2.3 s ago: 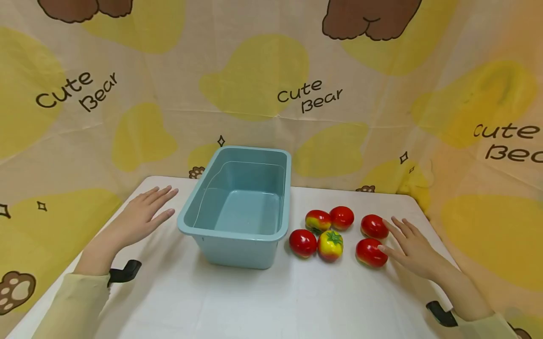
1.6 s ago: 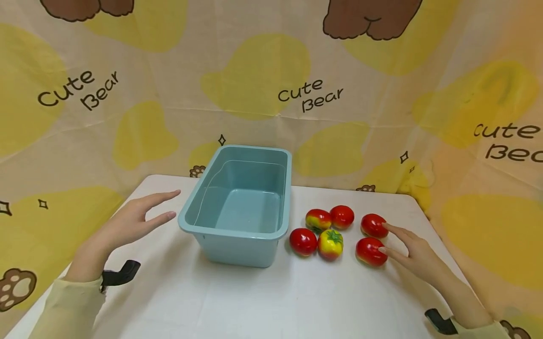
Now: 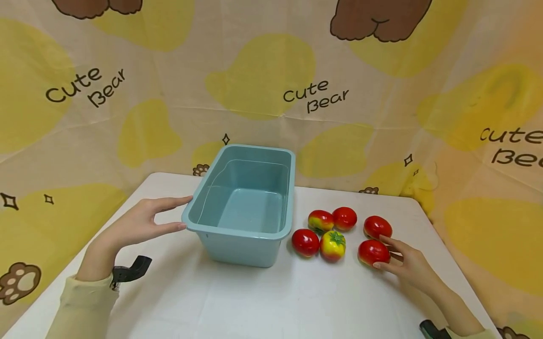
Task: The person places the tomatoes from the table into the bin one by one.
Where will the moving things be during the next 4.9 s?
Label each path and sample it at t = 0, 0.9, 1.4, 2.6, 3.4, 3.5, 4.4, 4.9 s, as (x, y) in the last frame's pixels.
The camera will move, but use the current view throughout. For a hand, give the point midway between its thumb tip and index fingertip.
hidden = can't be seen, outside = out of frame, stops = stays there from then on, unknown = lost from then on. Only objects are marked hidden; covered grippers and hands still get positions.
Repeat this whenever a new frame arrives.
red and yellow tomato: (373, 253) (373, 253) (374, 253) (374, 252) (375, 246) (373, 244) (363, 226) (356, 218)
right hand: (374, 252) (370, 252) (370, 252) (371, 252) (371, 245) (370, 244) (358, 226) (353, 217)

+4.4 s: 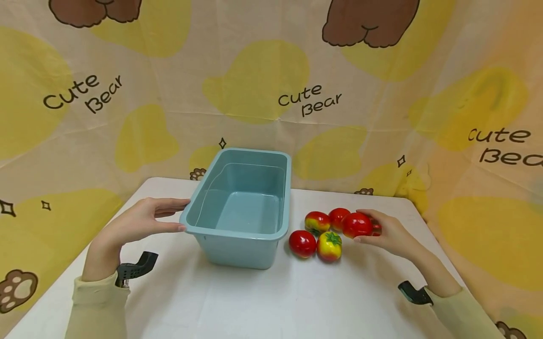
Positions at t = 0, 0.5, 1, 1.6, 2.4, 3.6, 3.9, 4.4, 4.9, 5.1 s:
red and yellow tomato: (358, 225) (352, 217) (343, 210) (336, 202) (323, 190) (301, 177) (294, 174) (282, 169) (270, 164) (265, 164)
right hand: (353, 226) (348, 217) (340, 209) (332, 201) (320, 191) (297, 179) (290, 175) (279, 168) (266, 164) (262, 163)

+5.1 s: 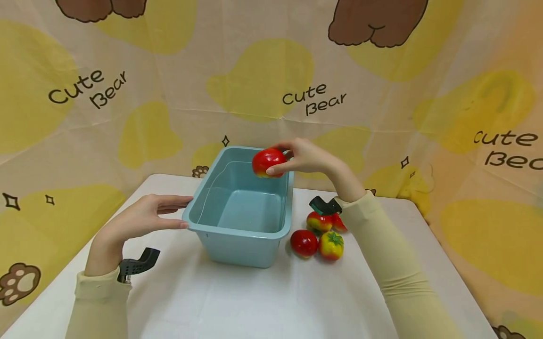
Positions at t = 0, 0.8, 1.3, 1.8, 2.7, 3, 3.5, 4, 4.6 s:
red and yellow tomato: (269, 163) (250, 187) (233, 224) stops
right hand: (265, 162) (249, 165) (263, 170) (285, 178) (307, 192) (314, 196) (323, 205) (331, 213) (335, 224)

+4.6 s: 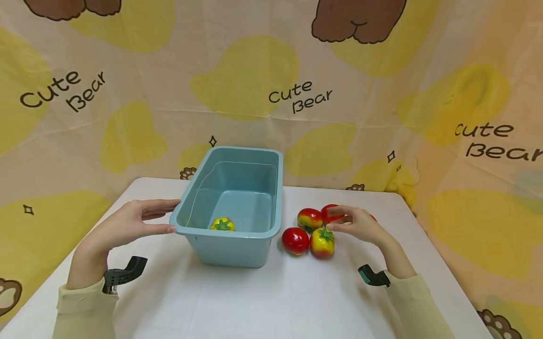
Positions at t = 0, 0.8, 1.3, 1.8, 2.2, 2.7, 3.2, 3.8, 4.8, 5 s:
red and yellow tomato: (322, 243) (322, 243) (322, 243) (321, 242) (322, 243) (322, 243) (324, 243) (327, 240) (330, 233) (329, 231)
right hand: (325, 220) (327, 234) (324, 239) (320, 240) unknown

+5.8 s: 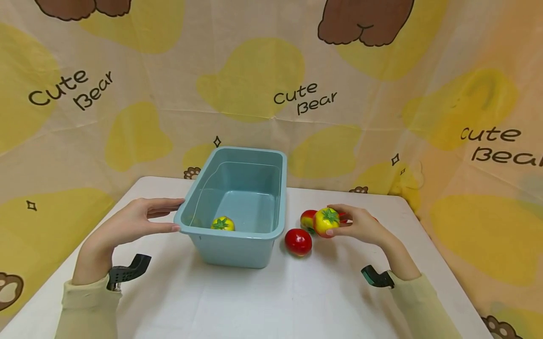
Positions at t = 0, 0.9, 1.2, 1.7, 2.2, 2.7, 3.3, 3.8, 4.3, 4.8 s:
red and yellow tomato: (326, 222) (320, 214) (317, 211) (312, 206) (308, 198) (300, 193) (289, 186) (282, 181) (271, 177) (259, 176)
right hand: (324, 221) (318, 212) (316, 209) (310, 204) (305, 197) unknown

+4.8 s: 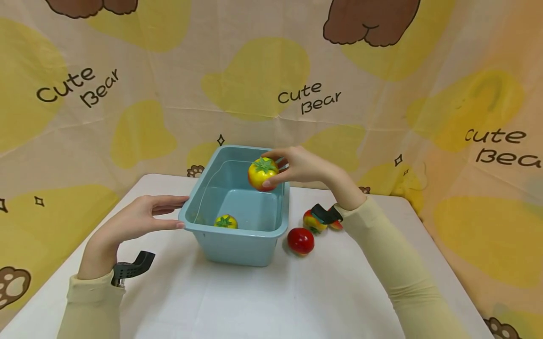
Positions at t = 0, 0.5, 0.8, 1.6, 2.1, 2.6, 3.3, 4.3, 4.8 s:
red and yellow tomato: (263, 174) (256, 171) (249, 201) hidden hidden hidden hidden hidden hidden
right hand: (260, 172) (253, 167) (251, 166) (272, 175) (285, 181) (298, 191) (309, 206) (306, 230) (303, 239)

